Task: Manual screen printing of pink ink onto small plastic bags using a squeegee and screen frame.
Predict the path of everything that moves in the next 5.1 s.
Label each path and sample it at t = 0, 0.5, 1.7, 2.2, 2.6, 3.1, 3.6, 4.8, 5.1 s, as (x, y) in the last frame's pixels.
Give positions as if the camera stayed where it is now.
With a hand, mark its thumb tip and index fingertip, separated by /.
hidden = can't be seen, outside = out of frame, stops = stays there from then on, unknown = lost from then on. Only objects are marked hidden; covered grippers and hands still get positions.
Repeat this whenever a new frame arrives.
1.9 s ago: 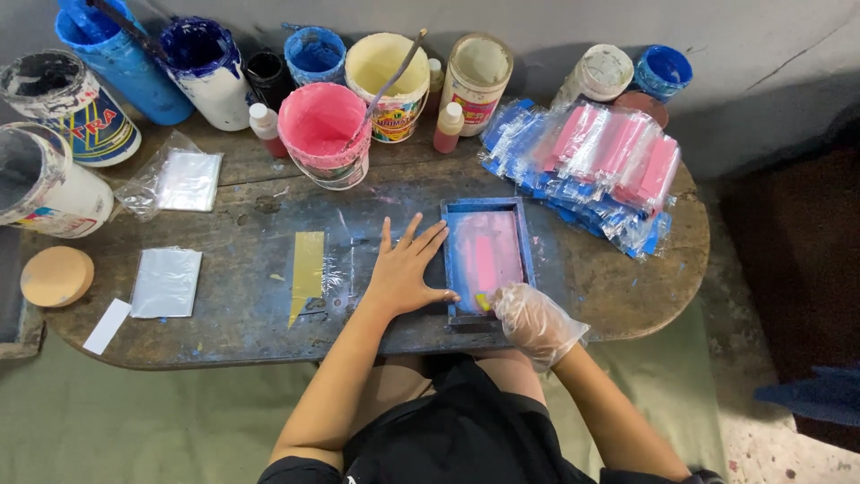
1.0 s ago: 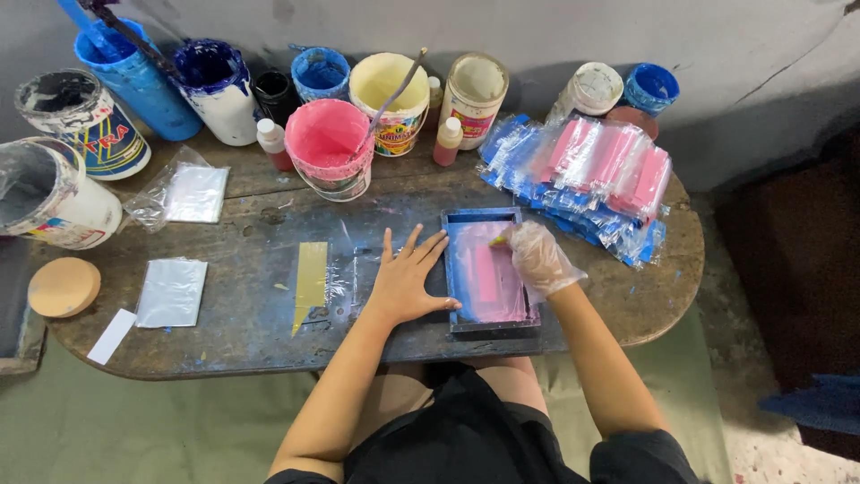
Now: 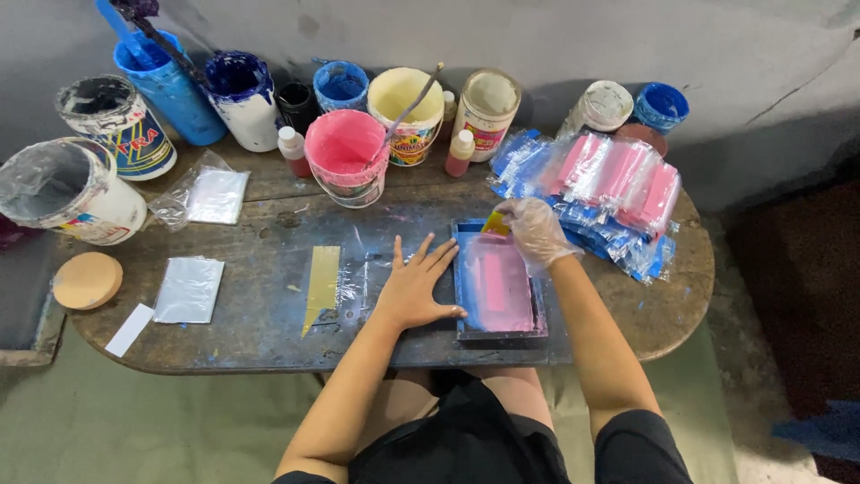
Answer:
blue wooden screen printing frame: (499, 280) (499, 280) (496, 276) (539, 276) (527, 272) (443, 275) (454, 276) stops
small yellow squeegee: (496, 223) (515, 206) stops
left hand: (468, 316)/(460, 248) (466, 295)/(458, 243) (452, 277)/(451, 244) (449, 277)/(449, 244) (406, 270)/(416, 258) (358, 279)/(359, 267) (358, 278)/(360, 264) (425, 310)/(417, 250) (427, 310)/(416, 252)
right hand: (502, 221)/(496, 212) (510, 216)/(511, 207) (497, 341)/(495, 331) (538, 346)/(531, 330) (541, 342)/(529, 323) (449, 343)/(442, 336) (454, 344)/(450, 336) (481, 264)/(473, 255) (460, 212)/(457, 208)

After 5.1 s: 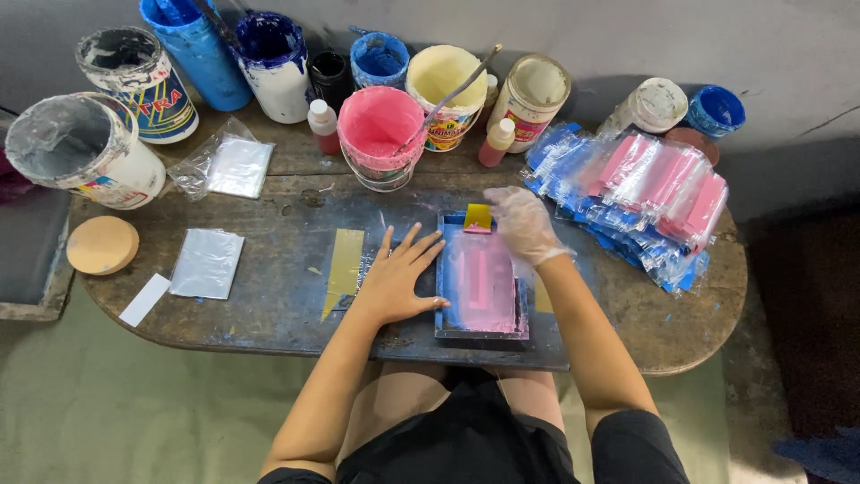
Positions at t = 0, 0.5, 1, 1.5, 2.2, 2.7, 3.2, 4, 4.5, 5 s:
small yellow squeegee: (477, 218) (467, 250) (485, 233) (476, 280) (478, 227) (469, 297) (498, 257) (490, 326) (482, 219) (483, 215)
right hand: (492, 205)/(489, 201) (472, 257)/(473, 264) (477, 248)/(496, 242) (490, 306)/(484, 289) (475, 233)/(476, 229) (490, 315)/(485, 306) (494, 264)/(492, 268) (503, 310)/(500, 313) (486, 215)/(483, 206) (513, 252)/(511, 241)

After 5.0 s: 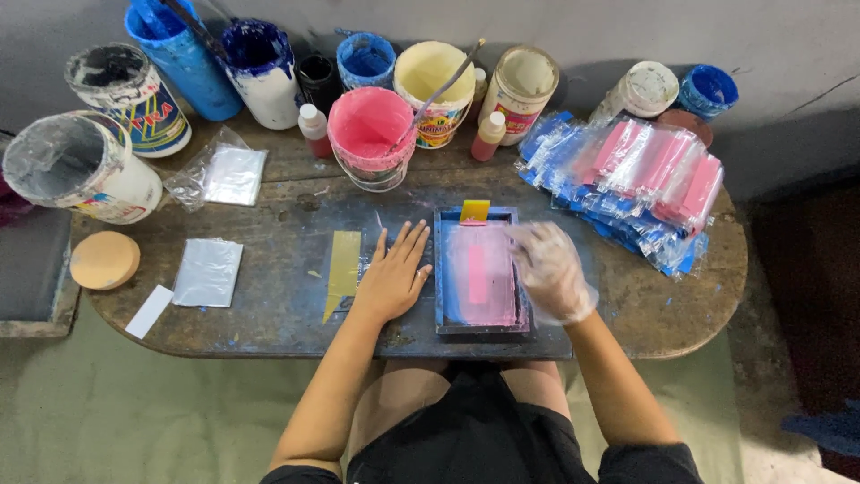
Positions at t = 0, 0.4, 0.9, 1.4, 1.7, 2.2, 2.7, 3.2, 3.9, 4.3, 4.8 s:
blue wooden screen printing frame: (482, 270) (478, 267) (481, 266) (562, 239) (571, 239) (540, 252) (436, 261) stops
left hand: (429, 265)/(430, 229) (430, 267)/(431, 232) (433, 268)/(435, 234) (439, 271)/(445, 242) (486, 317)/(489, 282) (485, 312)/(484, 277) (374, 280)/(372, 246) stops
right hand: (507, 245)/(505, 234) (483, 339)/(481, 321) (486, 332)/(492, 327) (562, 314)/(552, 302) (572, 313)/(563, 301) (544, 318)/(537, 314) (449, 325)/(451, 328) (436, 329)/(444, 333) (433, 329)/(439, 333) (433, 332)/(439, 327) (437, 332)/(438, 320)

